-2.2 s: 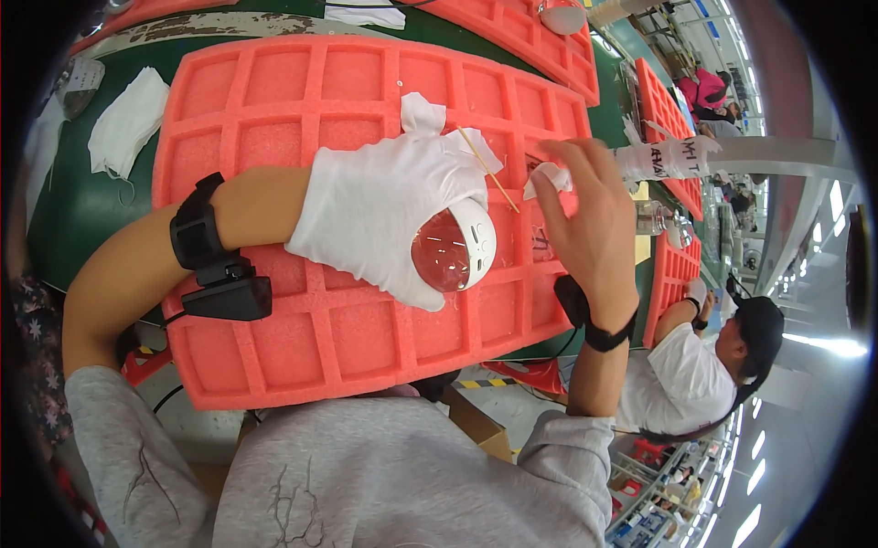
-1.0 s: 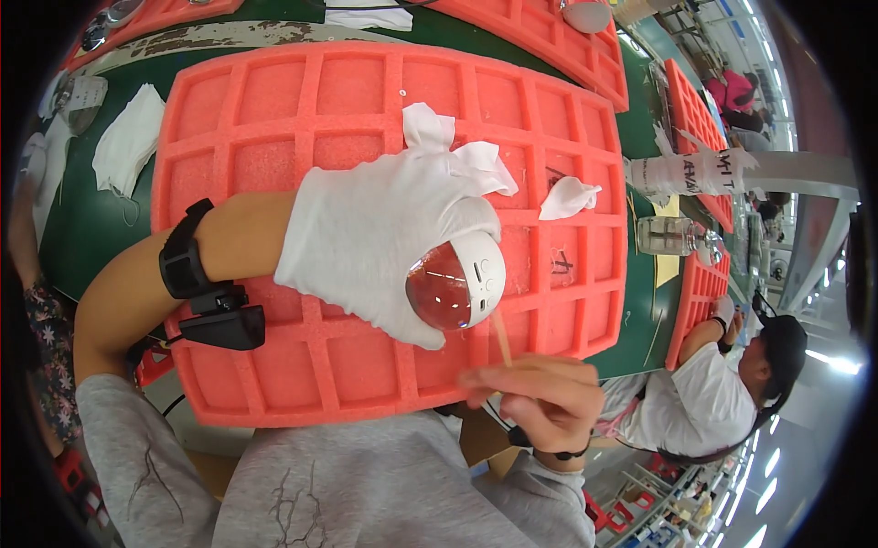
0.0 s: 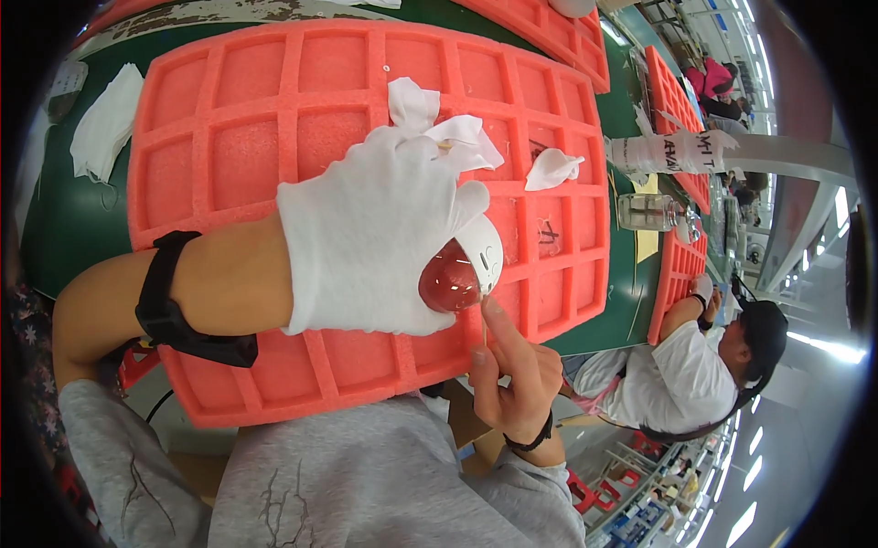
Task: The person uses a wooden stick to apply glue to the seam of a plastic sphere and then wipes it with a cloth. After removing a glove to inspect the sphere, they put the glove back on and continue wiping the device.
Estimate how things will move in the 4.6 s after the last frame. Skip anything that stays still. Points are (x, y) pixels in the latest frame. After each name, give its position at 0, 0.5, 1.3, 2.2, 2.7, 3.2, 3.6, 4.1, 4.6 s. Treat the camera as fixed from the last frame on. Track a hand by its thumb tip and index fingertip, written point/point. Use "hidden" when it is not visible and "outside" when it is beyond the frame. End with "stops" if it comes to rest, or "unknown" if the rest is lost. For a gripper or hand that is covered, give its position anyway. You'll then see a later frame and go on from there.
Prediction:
white and clear plastic sphere: (458, 267) (461, 278) (463, 289) (452, 281) (451, 282) (454, 273) (447, 277) (451, 280) (457, 279)
thin wooden stick: (484, 336) (486, 319) (483, 317) (470, 312) hidden hidden hidden (489, 151) (464, 165)
left hand: (426, 298)/(450, 213) (439, 297)/(490, 244) (431, 293)/(481, 248) (425, 297)/(475, 246) (432, 295)/(476, 252) (432, 290)/(480, 239) (424, 321)/(469, 255) (436, 321)/(486, 208) (444, 312)/(475, 212)
right hand: (489, 343)/(491, 295) (506, 356)/(491, 303) (496, 347)/(485, 307) (484, 340)/(475, 310) (478, 341)/(469, 309) (475, 326)/(474, 295) (683, 219)/(636, 224) (555, 56)/(539, 142) (511, 44)/(501, 121)

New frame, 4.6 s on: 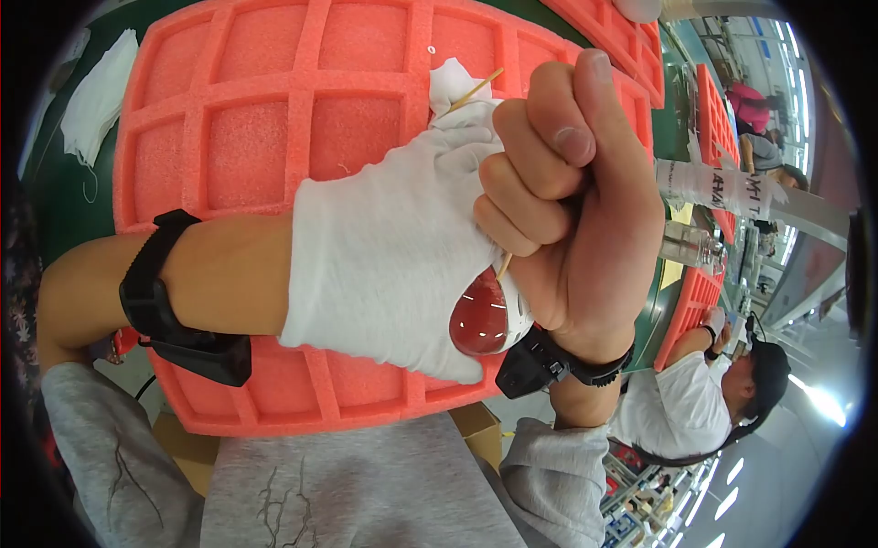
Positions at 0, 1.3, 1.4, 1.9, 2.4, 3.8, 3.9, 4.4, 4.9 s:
white and clear plastic sphere: (490, 310) (492, 313) (491, 319) (490, 319) (484, 323) (493, 309) (493, 308) (483, 309) (470, 306)
thin wooden stick: (538, 205) hidden hidden hidden hidden (602, 218) (602, 213) (598, 229) (590, 222)
left hand: (469, 342)/(520, 236) (488, 301)/(481, 268) (479, 312)/(480, 281) (483, 327)/(479, 297) (485, 328)/(488, 290) (497, 324)/(548, 254) (494, 322)/(537, 261) (469, 334)/(536, 255) (429, 334)/(536, 234)
right hand: (611, 54)/(588, 153) (621, 133)/(583, 238) (612, 123)/(571, 228) (646, 166)/(589, 265) (637, 247)/(537, 305) (643, 112)/(634, 212) (641, 110)/(636, 206) (638, 119)/(569, 237) (623, 115)/(567, 228)

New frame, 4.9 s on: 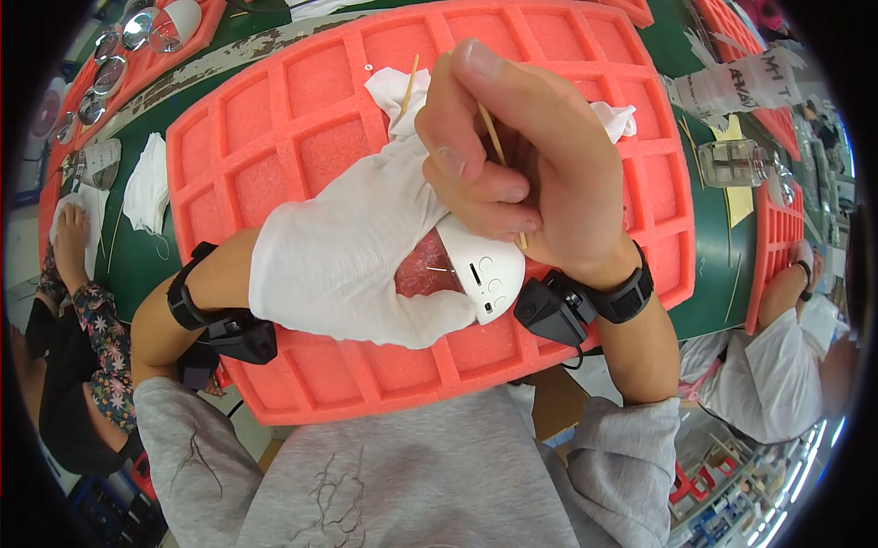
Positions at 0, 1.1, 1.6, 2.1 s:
white and clear plastic sphere: (462, 274) (468, 266) (467, 283) (408, 237)
thin wooden stick: (497, 148) (564, 50) (434, 73) hidden
white wiping cloth: (352, 125) (352, 125) (436, 143) (604, 93)
left hand: (437, 309)/(508, 186) (441, 331)/(524, 228) (449, 293)/(499, 268) (381, 269)/(429, 255)
right hand: (477, 32)/(469, 163) (588, 21)/(533, 65) (423, 80)/(429, 80) (685, 86)/(671, 83)

